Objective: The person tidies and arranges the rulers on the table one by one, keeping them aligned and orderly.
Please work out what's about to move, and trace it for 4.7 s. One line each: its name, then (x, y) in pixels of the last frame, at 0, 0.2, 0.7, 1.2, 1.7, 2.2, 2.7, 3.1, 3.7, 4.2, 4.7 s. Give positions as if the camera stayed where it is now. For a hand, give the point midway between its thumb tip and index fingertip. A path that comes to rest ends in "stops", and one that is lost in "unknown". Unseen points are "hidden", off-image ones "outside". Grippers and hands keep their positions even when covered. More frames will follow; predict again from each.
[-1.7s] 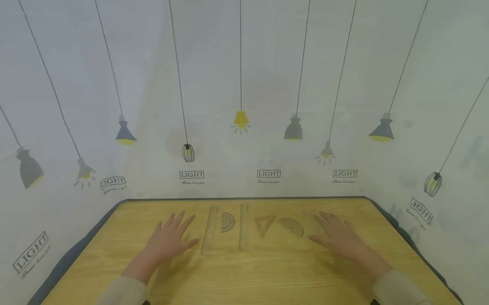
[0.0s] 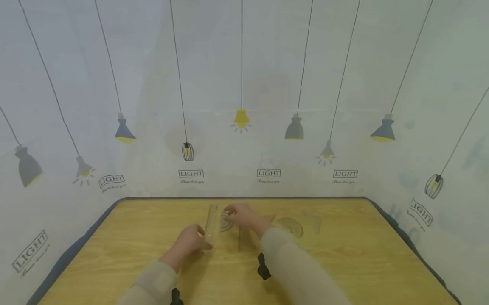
clear straight ruler: (210, 227) (210, 227) (210, 227) (210, 228) (210, 227) (210, 226) (213, 224) (213, 221) (208, 232) (200, 253) (189, 262)
left hand: (209, 237) (208, 239) (207, 241) (206, 243) (207, 242) (211, 242) (210, 244) (209, 243) (206, 255) (198, 272) (187, 285)
right hand: (226, 211) (224, 211) (223, 208) (215, 211) (213, 211) (213, 209) (219, 197) (219, 194) (215, 205) (208, 217) (199, 225)

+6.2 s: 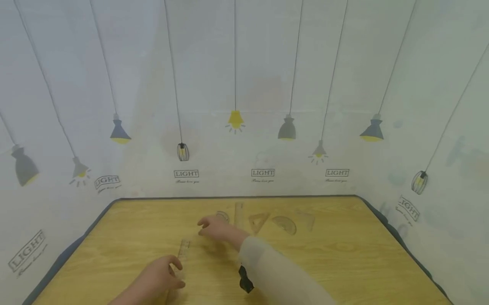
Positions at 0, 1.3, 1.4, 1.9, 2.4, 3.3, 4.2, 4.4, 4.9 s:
clear straight ruler: (238, 218) (238, 218) (238, 218) (243, 218) (242, 216) (241, 216) (240, 220) (240, 222) (236, 236)
left hand: (187, 272) (234, 240) (235, 239) (238, 239) (238, 239) (237, 238) (233, 244) (233, 246) (229, 258)
right hand: (201, 225) (241, 209) (242, 208) (240, 203) (239, 205) (241, 201) (241, 199) (240, 200) (234, 206)

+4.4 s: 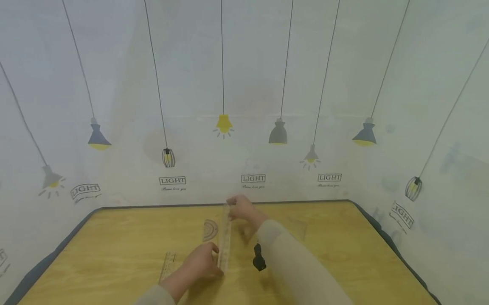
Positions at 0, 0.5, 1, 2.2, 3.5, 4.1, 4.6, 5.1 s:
clear straight ruler: (225, 238) (220, 253) (206, 268) (181, 288) (183, 282) stops
left hand: (222, 258) (217, 271) (204, 290) outside (183, 303) (200, 265) (205, 236) (206, 220)
right hand: (229, 207) (223, 215) (213, 224) (193, 248) (200, 241) (214, 232) (216, 227) (213, 225)

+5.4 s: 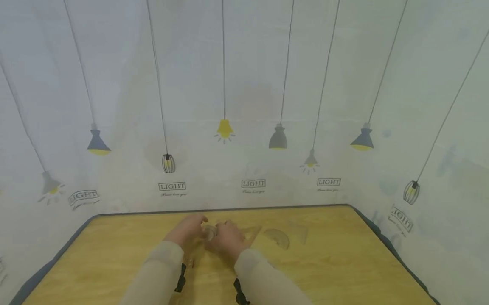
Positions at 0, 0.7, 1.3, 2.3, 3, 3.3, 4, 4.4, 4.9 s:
clear protractor with dark markings: (210, 233) (211, 233) (209, 235) (209, 237) (214, 244) (218, 253) (218, 282) (217, 300) outside
left hand: (210, 224) (212, 226) (207, 232) (203, 230) (207, 238) (212, 246) (211, 270) (207, 286) (201, 299)
right hand: (214, 233) (213, 235) (213, 235) (216, 233) (223, 235) (227, 242) (227, 267) (223, 282) (221, 295)

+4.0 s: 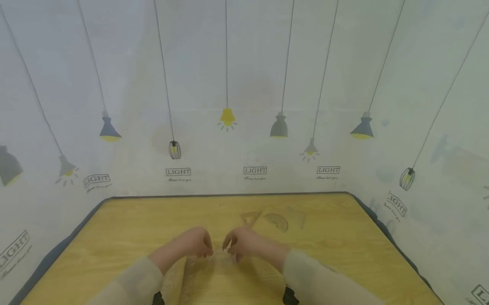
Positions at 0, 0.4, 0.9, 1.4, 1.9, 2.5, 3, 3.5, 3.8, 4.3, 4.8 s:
clear protractor with dark markings: (221, 259) (220, 275) (216, 286) (214, 296) stops
left hand: (214, 249) (210, 262) (205, 273) (201, 283) (200, 282) (213, 270) (234, 254) (251, 237) (262, 233) (271, 221) (276, 216)
right hand: (229, 246) (226, 259) (223, 270) (221, 280) (222, 281) (226, 271) (249, 253) (271, 233) (278, 226) (280, 218) (280, 221)

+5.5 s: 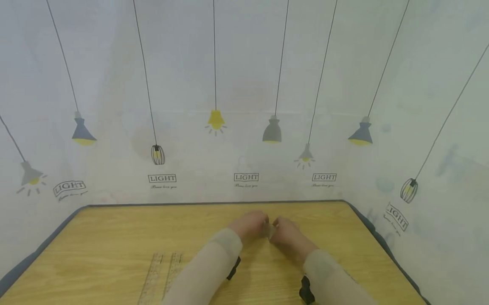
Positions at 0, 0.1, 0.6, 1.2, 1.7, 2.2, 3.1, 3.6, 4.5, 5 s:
clear yellowish protractor: (270, 230) (271, 231) (268, 233) (260, 242) (255, 258) (252, 278) outside outside stops
left hand: (267, 225) (268, 224) (265, 228) (256, 237) (251, 250) (245, 264) (234, 295) (233, 302) (231, 296) (233, 259)
right hand: (272, 229) (272, 229) (273, 229) (264, 237) (260, 249) (255, 263) (248, 292) (247, 299) (246, 297) (249, 256)

